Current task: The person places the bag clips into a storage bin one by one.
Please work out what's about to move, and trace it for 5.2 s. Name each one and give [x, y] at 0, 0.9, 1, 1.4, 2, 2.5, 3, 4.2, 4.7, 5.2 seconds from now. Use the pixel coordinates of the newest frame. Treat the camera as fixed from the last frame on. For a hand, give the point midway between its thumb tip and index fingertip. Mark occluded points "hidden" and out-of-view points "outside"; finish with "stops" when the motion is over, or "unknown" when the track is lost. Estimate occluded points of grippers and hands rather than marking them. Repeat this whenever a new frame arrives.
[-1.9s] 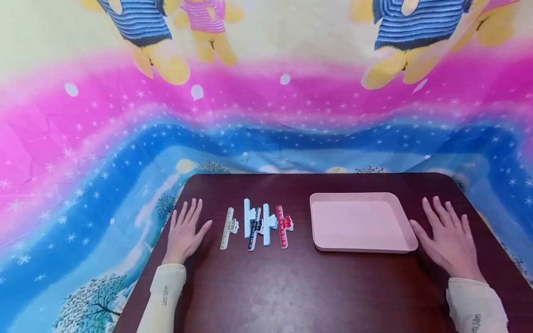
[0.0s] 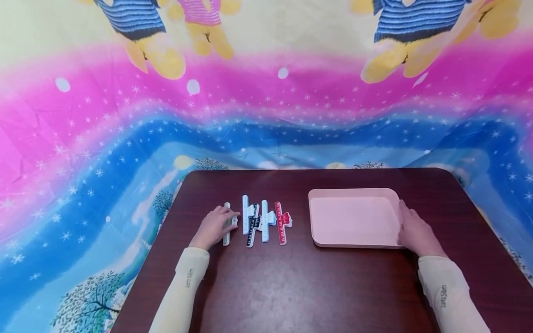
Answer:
beige patterned bag clip: [228, 224] [237, 210] [240, 209] [246, 207] [256, 197] [268, 196] [291, 193] [343, 194] [356, 195] [364, 200]
left hand: [240, 221] [245, 207] [246, 206] [248, 205] [252, 198] [265, 194] [289, 190] [340, 190] [353, 192] [361, 197]
right hand: [407, 217] [404, 215] [403, 215] [400, 215] [396, 215] stops

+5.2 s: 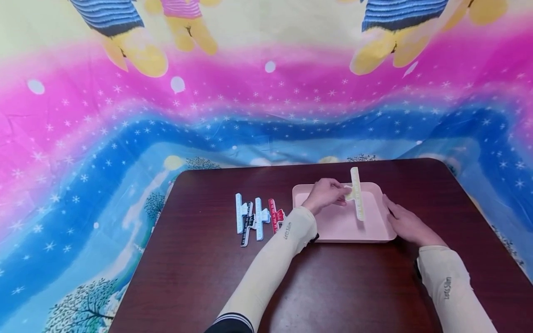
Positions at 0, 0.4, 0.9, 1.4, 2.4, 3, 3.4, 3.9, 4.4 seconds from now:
beige patterned bag clip: [356, 194] [358, 199] [360, 203] [361, 205] [361, 212] stops
left hand: [353, 191] [356, 198] [356, 202] [357, 205] [358, 209] [360, 211] [360, 211] [361, 212] [353, 196]

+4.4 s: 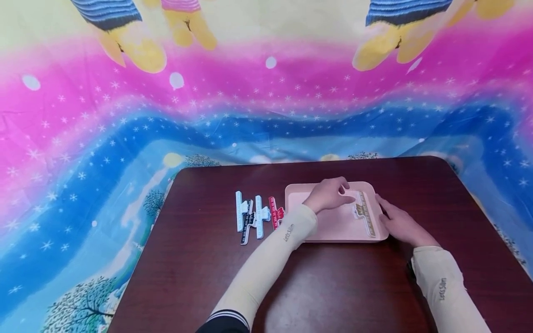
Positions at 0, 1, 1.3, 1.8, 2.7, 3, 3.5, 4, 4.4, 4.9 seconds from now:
red patterned bag clip: [276, 215] [276, 215] [277, 217] [277, 218] [274, 207] [276, 206] [283, 206] [287, 202] [287, 198] [288, 193]
left hand: [355, 194] [276, 208] [284, 214] [287, 215] [284, 203] [286, 201] [289, 201] [288, 199] [285, 199] [284, 197]

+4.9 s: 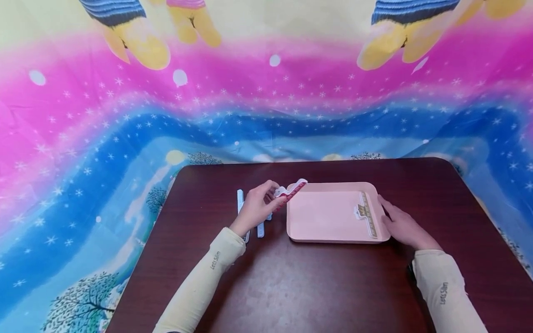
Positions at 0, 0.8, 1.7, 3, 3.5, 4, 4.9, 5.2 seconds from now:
red patterned bag clip: [290, 192] [284, 194] [285, 197] [321, 190] [337, 193] [344, 198] [343, 210] [344, 212]
left hand: [285, 196] [286, 192] [286, 196] [322, 191] [337, 194] [343, 200] [342, 211] [344, 213]

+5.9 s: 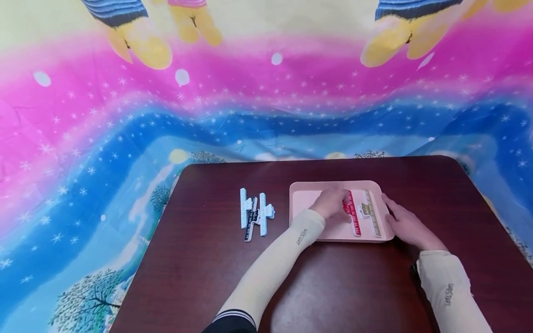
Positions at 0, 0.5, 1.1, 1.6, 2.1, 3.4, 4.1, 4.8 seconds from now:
light blue bag clip: [265, 214] [265, 214] [265, 214] [265, 214] [265, 214] [270, 202] [275, 203] [279, 196]
left hand: [352, 213] [354, 214] [355, 207] [328, 194] [279, 202] [280, 202] [280, 197] [277, 200]

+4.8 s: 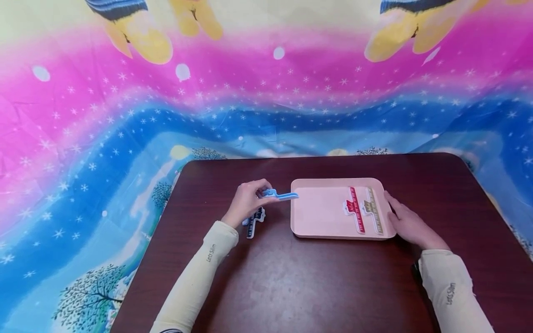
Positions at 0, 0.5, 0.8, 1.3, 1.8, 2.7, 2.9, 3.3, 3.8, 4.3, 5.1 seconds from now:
light blue bag clip: [280, 195] [274, 196] [272, 196] [274, 194] [276, 192] [301, 188] [307, 188] [316, 186] [332, 188] [339, 192] [336, 205]
left hand: [278, 197] [279, 191] [278, 190] [278, 190] [279, 189] [304, 186] [311, 185] [320, 186] [336, 189] [342, 193] [341, 203]

